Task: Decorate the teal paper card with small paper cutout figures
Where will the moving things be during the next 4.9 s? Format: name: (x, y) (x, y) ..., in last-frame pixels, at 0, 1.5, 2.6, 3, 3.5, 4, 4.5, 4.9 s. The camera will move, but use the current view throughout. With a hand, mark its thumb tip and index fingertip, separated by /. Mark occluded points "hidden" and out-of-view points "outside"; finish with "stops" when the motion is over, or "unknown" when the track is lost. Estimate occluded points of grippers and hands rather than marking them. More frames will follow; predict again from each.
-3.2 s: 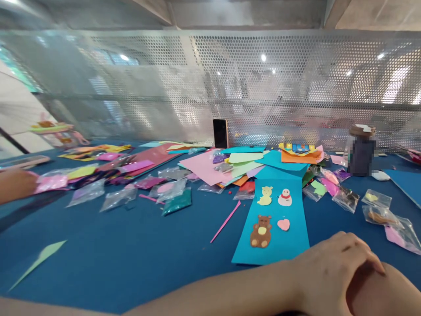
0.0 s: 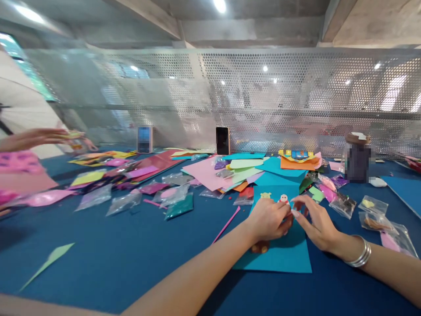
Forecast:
tiny red paper piece: hidden (280, 206) (274, 207) (280, 210) (290, 213) (290, 211) (291, 207) (290, 213)
left hand: (292, 216)/(287, 217) (278, 208)/(273, 213) (278, 213)/(273, 216) (288, 209)/(280, 216) (297, 214)/(282, 217) (296, 217)/(284, 217) (290, 207)/(286, 212) (297, 218)/(284, 219)
right hand: (295, 215)/(291, 209) (288, 239)/(276, 216) (289, 236)/(273, 212) (291, 226)/(279, 211) (291, 213)/(294, 224) (292, 209)/(303, 228) (295, 212)/(288, 203) (291, 219)/(288, 222)

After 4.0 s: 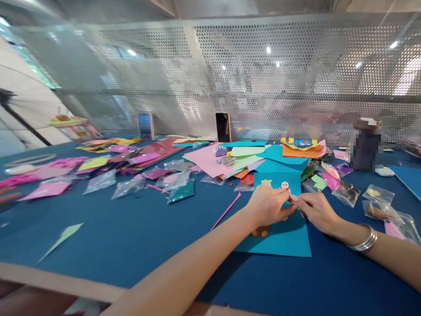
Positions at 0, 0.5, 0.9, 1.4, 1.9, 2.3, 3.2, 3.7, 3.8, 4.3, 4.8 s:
left hand: (298, 205)/(284, 204) (291, 194)/(286, 199) (298, 205)/(285, 205) (305, 224)/(288, 205) (298, 207)/(289, 208) (291, 203)/(287, 213) (291, 196)/(287, 200) (293, 199)/(287, 201) (292, 199)/(286, 202) (294, 201)/(282, 204) (292, 202)/(282, 208)
right hand: (293, 197)/(304, 215) (296, 199)/(289, 190) (291, 206)/(288, 209) (294, 207)/(297, 218) (297, 206)/(302, 220) (290, 209)/(291, 217) (294, 207)/(297, 216) (296, 212)/(299, 214) (296, 211)/(295, 208) (295, 208)/(291, 206) (297, 208)/(294, 215)

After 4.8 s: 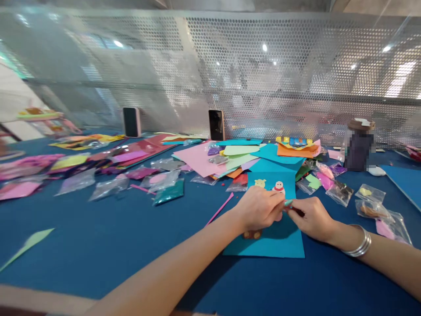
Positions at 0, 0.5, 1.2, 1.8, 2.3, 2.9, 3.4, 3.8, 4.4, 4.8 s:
tiny red paper piece: (287, 204) (277, 193) (276, 193) (276, 193) (279, 195) (278, 193) stops
left hand: (283, 204)/(274, 210) (277, 195)/(270, 202) (276, 193)/(269, 200) (276, 195)/(269, 204) (278, 197)/(270, 205) (277, 198)/(268, 206) (289, 205)/(278, 209) (280, 197)/(279, 199) (279, 194)/(282, 192) (279, 192)/(273, 197)
right hand: (288, 209)/(285, 217) (297, 193)/(294, 173) (290, 222)/(283, 219) (288, 243)/(294, 243) (294, 210)/(282, 200) (296, 207)/(291, 191) (295, 227)/(288, 230) (299, 216)/(287, 211) (295, 221)/(282, 210) (288, 247)/(278, 231)

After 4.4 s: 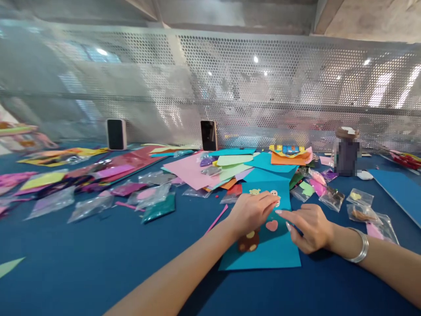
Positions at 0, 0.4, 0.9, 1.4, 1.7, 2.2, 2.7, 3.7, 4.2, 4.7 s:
left hand: (276, 204)/(279, 202) (276, 202)/(270, 207) (274, 202)/(274, 204) (277, 204)/(273, 207) (281, 207)/(280, 207) (279, 208)/(282, 203) (282, 215)/(281, 211) (282, 213)/(273, 218) (282, 222)/(274, 231) (284, 243)/(280, 249)
right hand: (293, 231)/(279, 221) (287, 258)/(276, 241) (292, 235)/(285, 231) (278, 231)/(288, 230) (276, 225)/(285, 212) (284, 206)/(286, 214) (286, 202)/(291, 213) (288, 212)/(285, 211) (278, 260)/(273, 219) (287, 263)/(276, 219)

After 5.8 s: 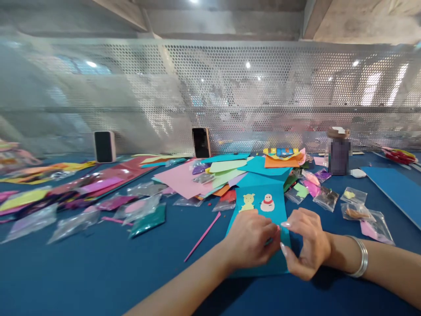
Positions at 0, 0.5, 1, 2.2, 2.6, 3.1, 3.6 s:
left hand: (276, 229)/(270, 240) (269, 214)/(257, 231) (269, 216)/(257, 229) (243, 190)/(235, 201) (245, 192)/(237, 203) (265, 205)/(255, 217) (276, 218)/(265, 221)
right hand: (289, 242)/(281, 224) (283, 237)/(273, 233) (279, 240)/(254, 231) (282, 218)/(272, 201) (283, 223)/(275, 207) (279, 242)/(280, 238) (279, 229)/(263, 212)

